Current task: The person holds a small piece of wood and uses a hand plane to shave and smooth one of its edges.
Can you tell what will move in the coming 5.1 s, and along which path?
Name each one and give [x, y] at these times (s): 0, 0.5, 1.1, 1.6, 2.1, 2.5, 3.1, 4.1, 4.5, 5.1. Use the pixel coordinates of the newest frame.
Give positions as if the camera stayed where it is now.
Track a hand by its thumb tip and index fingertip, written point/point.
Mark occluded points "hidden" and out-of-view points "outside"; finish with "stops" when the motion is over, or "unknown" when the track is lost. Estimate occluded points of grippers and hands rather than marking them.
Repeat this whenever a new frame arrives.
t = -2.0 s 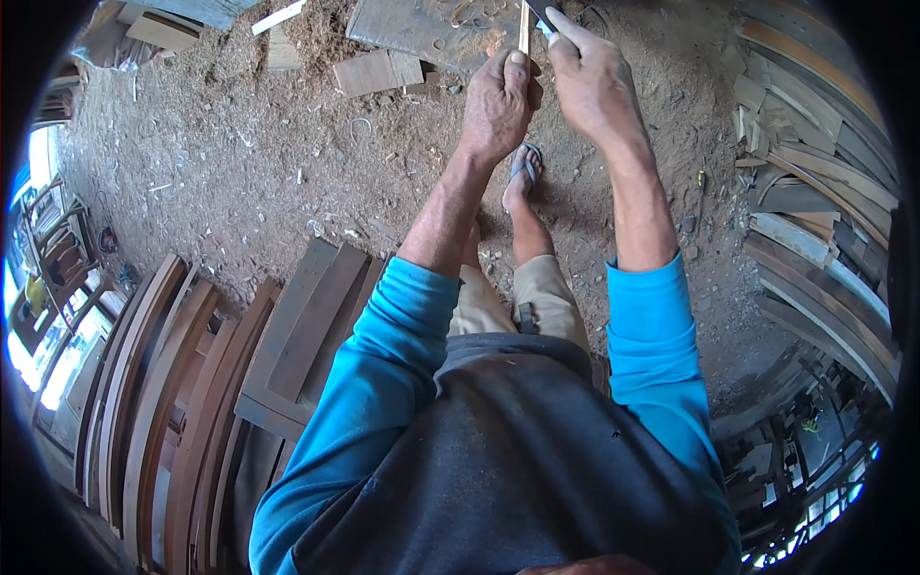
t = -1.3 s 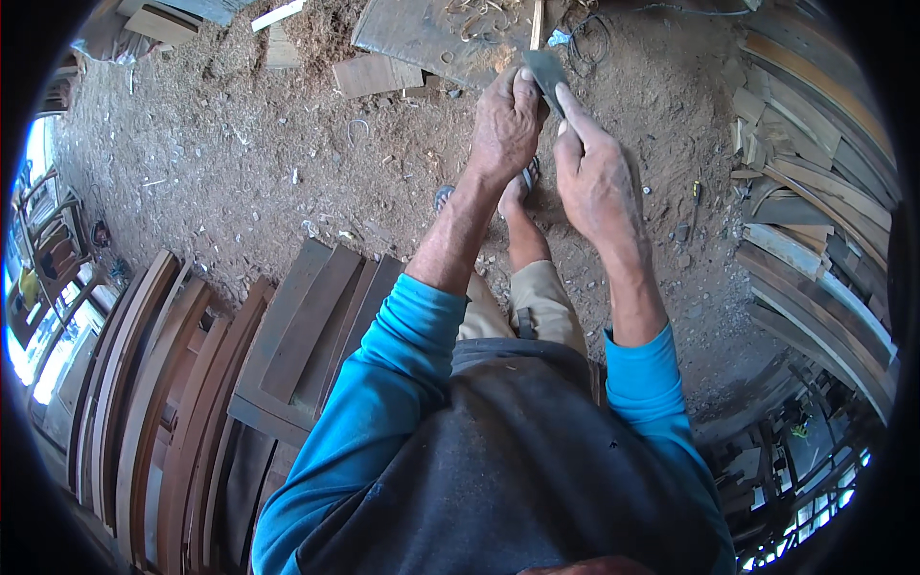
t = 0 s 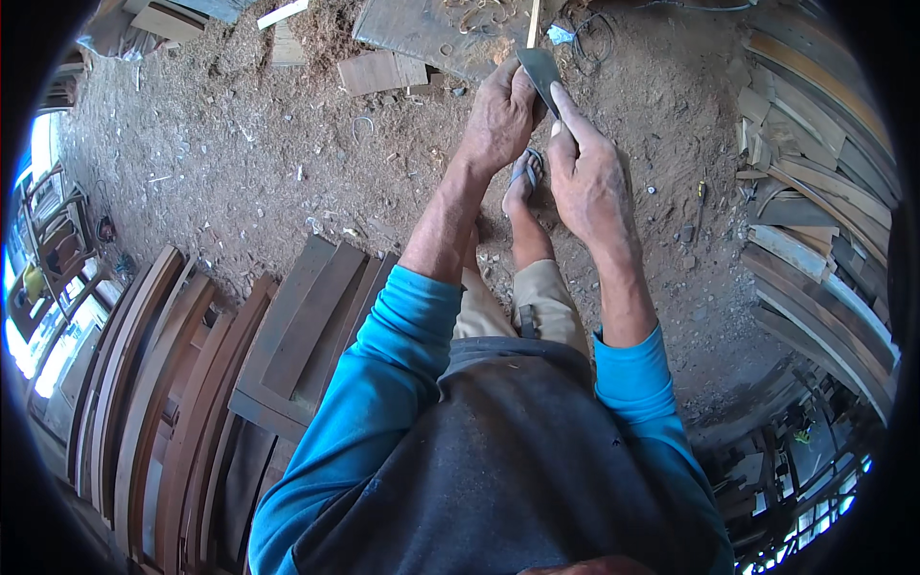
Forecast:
thin whittled wooden stick: [533, 29] [532, 17] [531, 20] [536, 22] [536, 23] [530, 45] [533, 41] [527, 36] [529, 40] [524, 65]
wide-bladed chisel: [548, 86] [546, 65] [550, 62] [549, 68] [555, 63] [549, 50] [545, 22] [556, 56] [549, 18] [551, 18]
left hand: [534, 62]/[547, 77] [533, 62]/[549, 75] [540, 66]/[544, 77] [539, 66]/[543, 72] [541, 66]/[542, 77] [537, 62]/[541, 69] [539, 65]/[538, 70] [524, 57]/[539, 89] [522, 55]/[539, 92] [506, 88]/[532, 117]
right hand: [560, 128]/[558, 90] [562, 102]/[563, 73] [568, 101]/[569, 72] [560, 101]/[562, 68] [569, 101]/[567, 75] [555, 78]/[559, 59] [546, 59]/[551, 39] [577, 93]/[573, 66] [559, 55]/[559, 35] [572, 49]/[567, 32]

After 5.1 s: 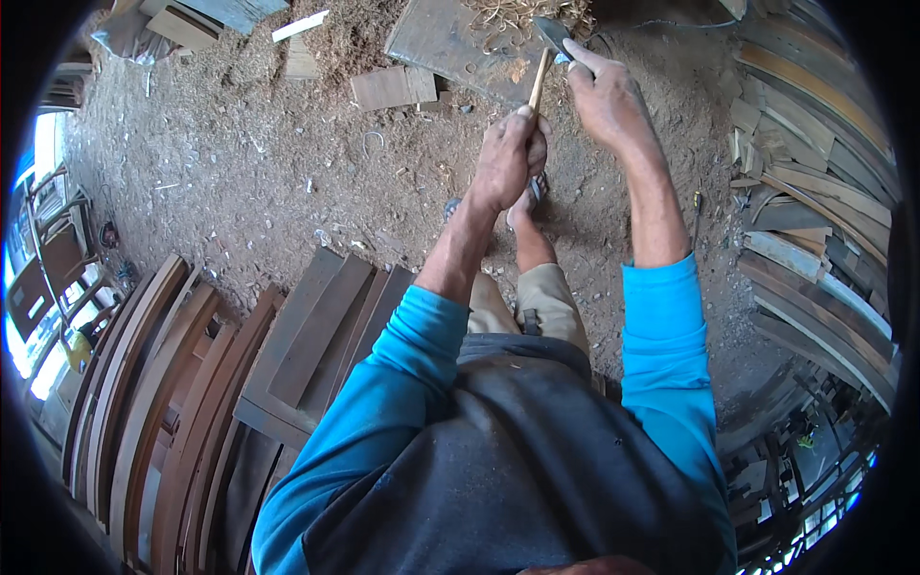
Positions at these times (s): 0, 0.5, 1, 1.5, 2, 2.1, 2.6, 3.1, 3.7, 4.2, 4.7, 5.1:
thin whittled wooden stick: [539, 83] [514, 106] [512, 110] [547, 71] outside outside hidden hidden hidden hidden hidden hidden
wide-bladed chisel: [561, 42] [542, 118] [591, 120] [656, 197] [687, 245] [685, 253] [723, 214] [713, 244] [744, 213] [762, 192] [735, 209] hidden
left hand: [522, 104]/[544, 130] [501, 120]/[516, 127] [486, 141]/[517, 156] [530, 112]/[541, 114] outside outside outside outside outside outside outside unknown
right hand: [579, 69]/[574, 54] [556, 154]/[554, 119] [601, 152]/[597, 123] [634, 316]/[639, 290] [684, 257]/[678, 249] [682, 260]/[679, 256] [723, 227]/[712, 229] [703, 252]/[699, 253] [739, 218]/[737, 222] [764, 199]/[755, 200] [740, 217]/[729, 222] [724, 199]/[715, 204]

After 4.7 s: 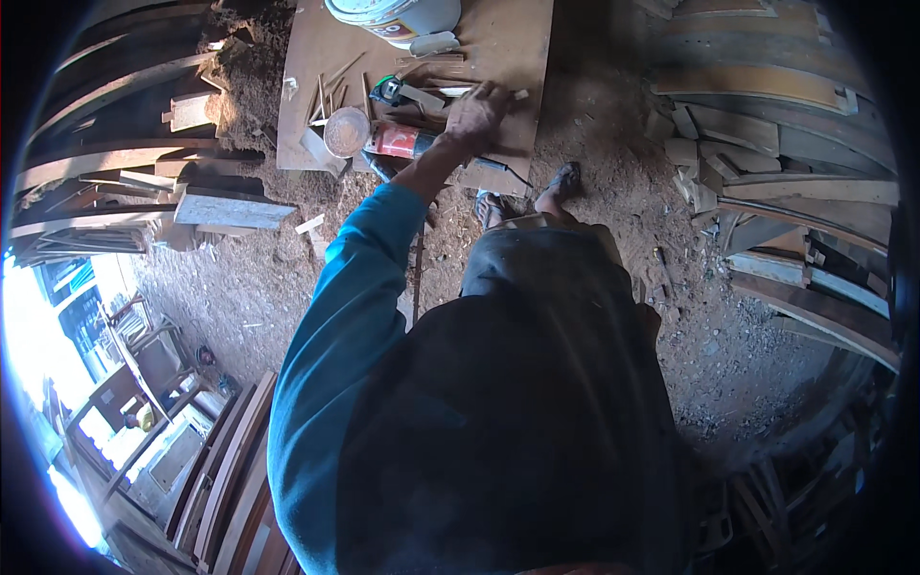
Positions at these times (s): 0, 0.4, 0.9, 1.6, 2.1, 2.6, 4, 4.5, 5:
wide-bladed chisel: [641, 292] hidden hidden [556, 113] [464, 101] [462, 88] [342, 341] stops
flat wooden strip: [506, 99] [464, 99] [430, 145] [391, 198] [372, 256] [359, 319] [373, 318] stops
left hand: [508, 108]/[510, 93] [452, 86]/[461, 88] [427, 127]/[429, 126] [364, 196]/[360, 192] [359, 260]/[354, 257] [354, 323]/[352, 316] [381, 315]/[376, 311] [378, 317]/[377, 313] [370, 316]/[375, 313]
right hand: [642, 301]/[640, 304] [624, 291]/[622, 293] [617, 292]/[621, 293] [573, 135]/[574, 120] [487, 112]/[480, 95] [476, 95]/[485, 68] [294, 319]/[296, 313] [300, 327]/[303, 321] [298, 330]/[308, 332]

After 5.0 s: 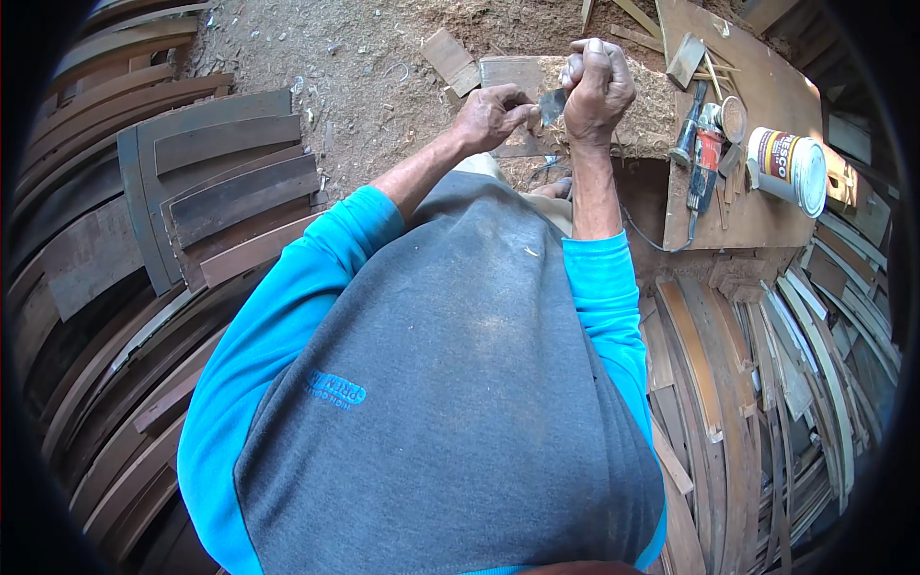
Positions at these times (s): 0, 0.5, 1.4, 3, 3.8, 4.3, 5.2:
wide-bladed chisel: [556, 103] [551, 95] [565, 108] [562, 98] [564, 88] [574, 116] [575, 106]
right hand: [595, 43]/[574, 50] [589, 31]/[569, 41] [607, 47]/[587, 55] [592, 50]/[571, 62] [588, 78]/[566, 83] [627, 93]/[598, 95] [595, 86]/[572, 94]

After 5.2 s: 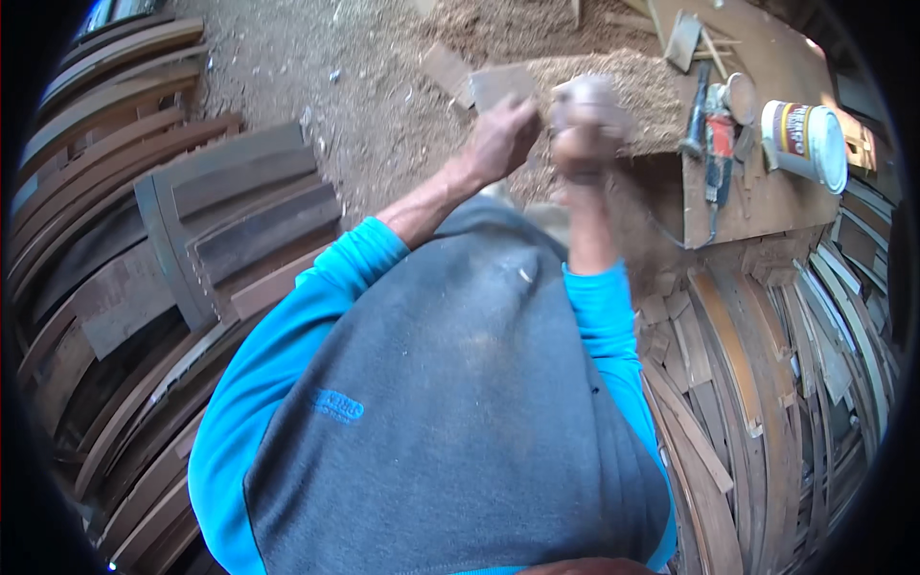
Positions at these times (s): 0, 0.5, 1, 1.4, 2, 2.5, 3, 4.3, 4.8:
wide-bladed chisel: [563, 115] [599, 154] [589, 124] [566, 105] [560, 100] [557, 94] hidden [571, 175] [558, 191]
flat wooden strip: [544, 123] [545, 119] [535, 114] [541, 117] [542, 116] [543, 108] [546, 102] [545, 137] [540, 144]
left hand: [538, 131]/[536, 124] [523, 107]/[518, 104] [525, 115]/[521, 107] [538, 119]/[535, 111] [540, 117]/[535, 109] [544, 118]/[541, 109] [537, 123]/[539, 107] [547, 169]/[549, 156] [540, 155]/[532, 156]
right hand: [581, 91]/[559, 102] [603, 103]/[592, 110] [646, 85]/[610, 90] [615, 63]/[581, 70] [604, 59]/[572, 66] [580, 68]/[554, 78] [574, 80]/[548, 88] [582, 207]/[582, 185] [556, 219]/[563, 190]

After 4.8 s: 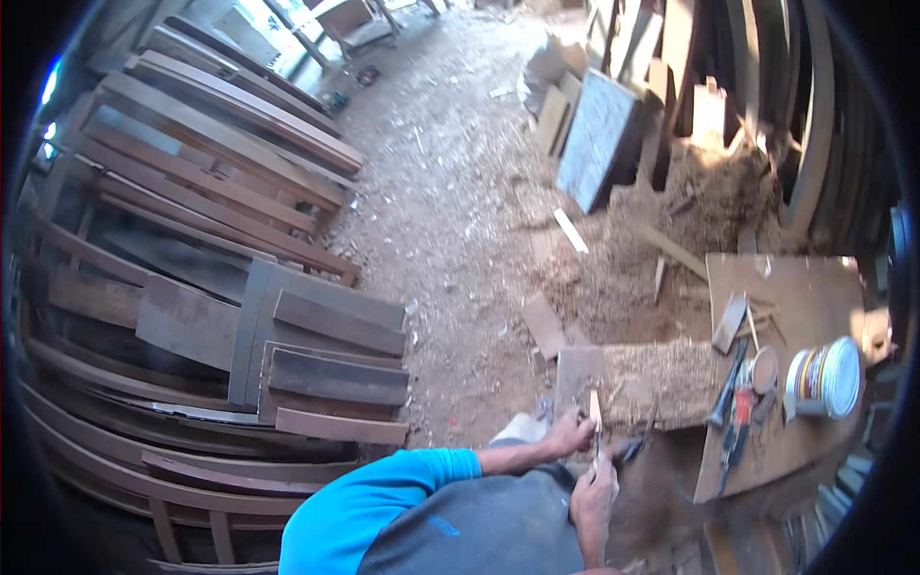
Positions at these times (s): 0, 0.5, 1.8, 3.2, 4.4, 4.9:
wide-bladed chisel: [597, 453] [591, 445] [615, 387] [613, 407] [604, 448] [591, 493]
flat wooden strip: [595, 411] [592, 406] [601, 393] [604, 398] [580, 436] [547, 490]
left hand: [593, 420]/[587, 419] [589, 419]/[593, 414] [600, 412]/[603, 393] [599, 407]/[600, 399] [556, 427]/[559, 427] [531, 505]/[527, 503]
right hand: [589, 473]/[601, 452] [590, 464]/[598, 447] [620, 380]/[621, 384] [632, 391]/[618, 411] [595, 450]/[601, 430] [600, 500]/[607, 479]

